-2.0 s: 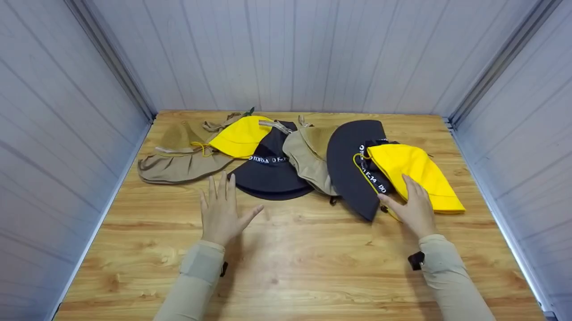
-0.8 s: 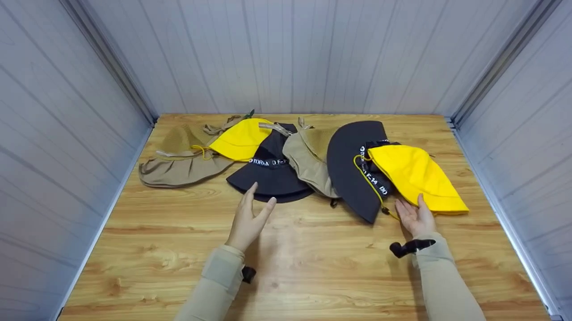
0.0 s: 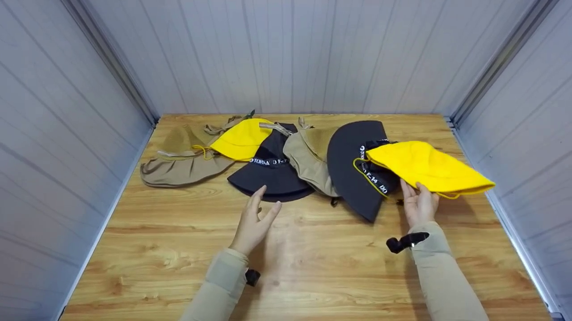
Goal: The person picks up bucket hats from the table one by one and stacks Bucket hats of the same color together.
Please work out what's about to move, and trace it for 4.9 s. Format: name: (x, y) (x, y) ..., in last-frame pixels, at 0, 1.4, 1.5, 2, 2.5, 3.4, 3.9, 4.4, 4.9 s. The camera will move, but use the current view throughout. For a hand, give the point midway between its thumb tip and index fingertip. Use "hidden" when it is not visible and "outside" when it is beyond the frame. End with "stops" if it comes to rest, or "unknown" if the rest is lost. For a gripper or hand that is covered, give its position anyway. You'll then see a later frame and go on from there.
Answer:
yellow bucket hat: (427, 167) (358, 163) (353, 163) (337, 167) (320, 177) (308, 186) (303, 189) (301, 190) (299, 192)
left hand: (270, 192) (274, 189) (273, 187) (279, 185) (279, 186) (266, 192) (260, 193) (257, 193) (254, 195)
right hand: (421, 178) (364, 182) (362, 182) (346, 187) (330, 196) (328, 199) (338, 195) (343, 189) (343, 192)

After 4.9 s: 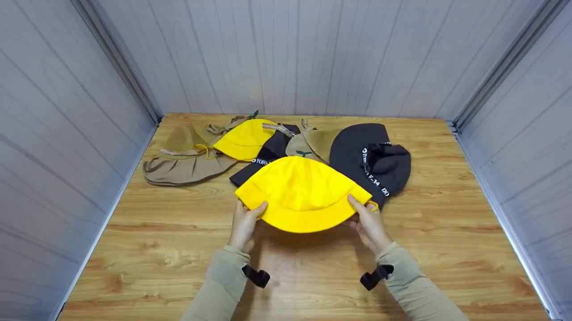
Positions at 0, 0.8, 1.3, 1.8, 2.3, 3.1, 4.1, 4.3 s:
yellow bucket hat: (302, 193) (285, 204) (264, 214) (253, 225) stops
left hand: (256, 195) (225, 194) (207, 201) (200, 216) (196, 225) stops
right hand: (345, 194) (331, 208) (310, 228) (298, 242) (292, 245) (291, 243) (359, 199) (373, 198)

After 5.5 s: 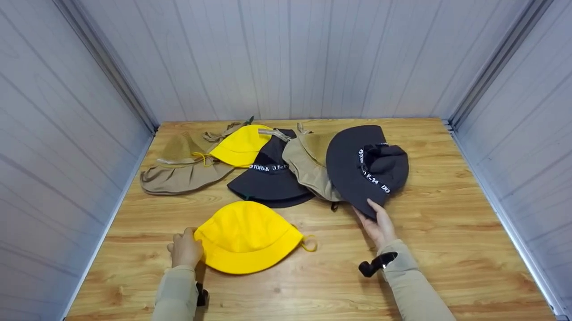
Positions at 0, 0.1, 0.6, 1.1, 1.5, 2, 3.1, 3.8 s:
black bucket hat with lettered band: (365, 168) (365, 168) (368, 169) (365, 170) (351, 168) (322, 177) (312, 185) (311, 179)
left hand: (195, 232) (195, 232) (206, 218) (274, 204) (298, 204) (296, 194) (269, 183) (273, 188)
right hand: (366, 197) (367, 197) (375, 195) (374, 195) (364, 198) (351, 206) (355, 208) (364, 194)

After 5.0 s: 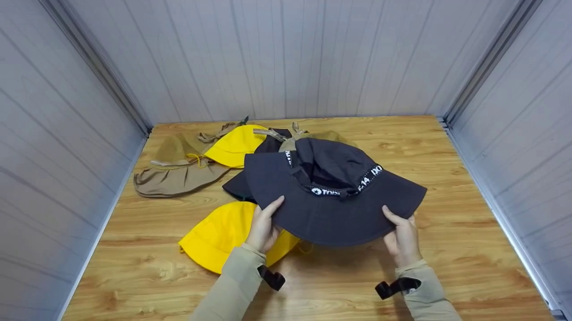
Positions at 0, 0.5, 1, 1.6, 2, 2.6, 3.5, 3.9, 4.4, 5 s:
black bucket hat with lettered band: (331, 192) (340, 199) (355, 207) (373, 219) (377, 228) (378, 238) (375, 241) stops
left hand: (280, 188) (282, 191) (292, 198) (310, 214) (312, 223) (302, 225) (300, 224) (301, 225) (300, 224) (289, 215)
right hand: (387, 197) (398, 200) (411, 204) (430, 215) (432, 222) (431, 232) (428, 233) (437, 234) (438, 236) (419, 230)

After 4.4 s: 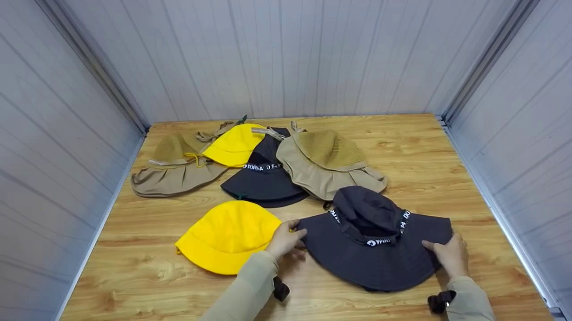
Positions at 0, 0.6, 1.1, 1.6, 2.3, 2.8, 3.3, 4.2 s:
black bucket hat with lettered band: (263, 173) (263, 173) (263, 173) (263, 173) (252, 170) (252, 166) (252, 163) hidden
left hand: (299, 224) (288, 215) (246, 185) (231, 186) (229, 182) (229, 177) (234, 174) unknown
right hand: (436, 235) (418, 229) (364, 227) (346, 227) (343, 230) stops

